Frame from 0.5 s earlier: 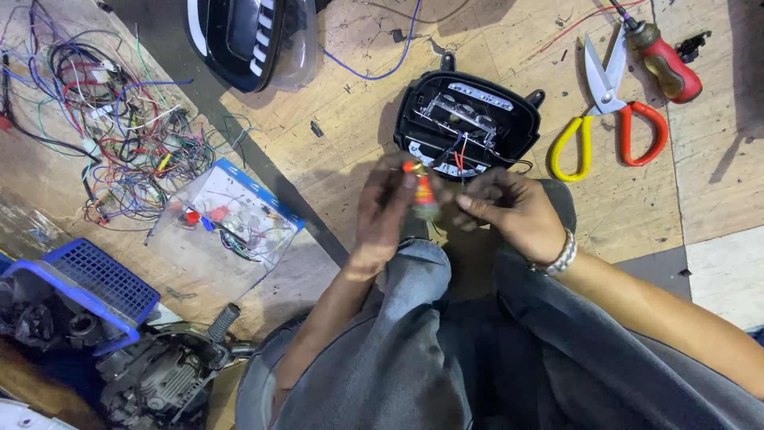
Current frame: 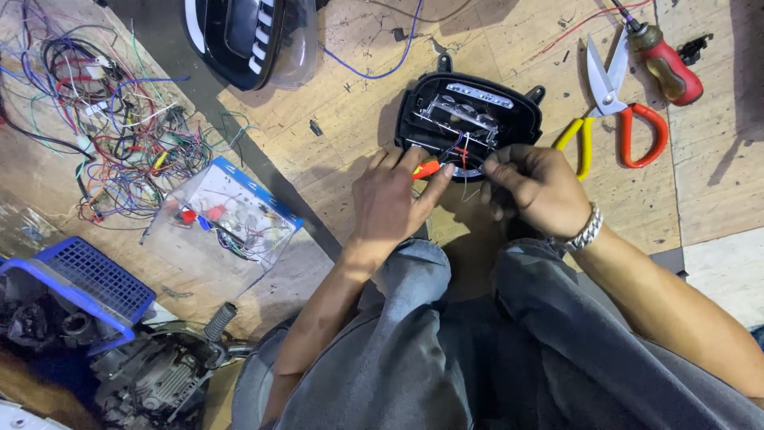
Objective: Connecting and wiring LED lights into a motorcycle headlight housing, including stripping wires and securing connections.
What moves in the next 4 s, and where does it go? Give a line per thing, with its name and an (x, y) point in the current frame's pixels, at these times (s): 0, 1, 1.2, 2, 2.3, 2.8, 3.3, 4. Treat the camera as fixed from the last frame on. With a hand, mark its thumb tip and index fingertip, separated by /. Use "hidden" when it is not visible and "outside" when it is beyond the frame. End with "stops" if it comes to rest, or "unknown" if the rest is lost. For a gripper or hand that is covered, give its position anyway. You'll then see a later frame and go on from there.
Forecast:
orange lighter: (425, 170) (418, 162) (409, 179) (428, 177) (414, 166) (434, 172) (429, 163) (387, 102)
left hand: (449, 177)/(426, 160) (432, 174)/(412, 159) (437, 177)/(422, 182) (471, 181)/(442, 199) (437, 180)/(427, 182) (441, 173)/(435, 154) (449, 182)/(433, 179) (430, 125)/(421, 148)
right hand: (486, 163)/(482, 168) (488, 159)/(486, 163) (467, 194)/(467, 191) (457, 220)/(461, 193) (466, 207)/(466, 208) (471, 201)/(478, 205) (458, 174)/(453, 158) (470, 142)/(468, 131)

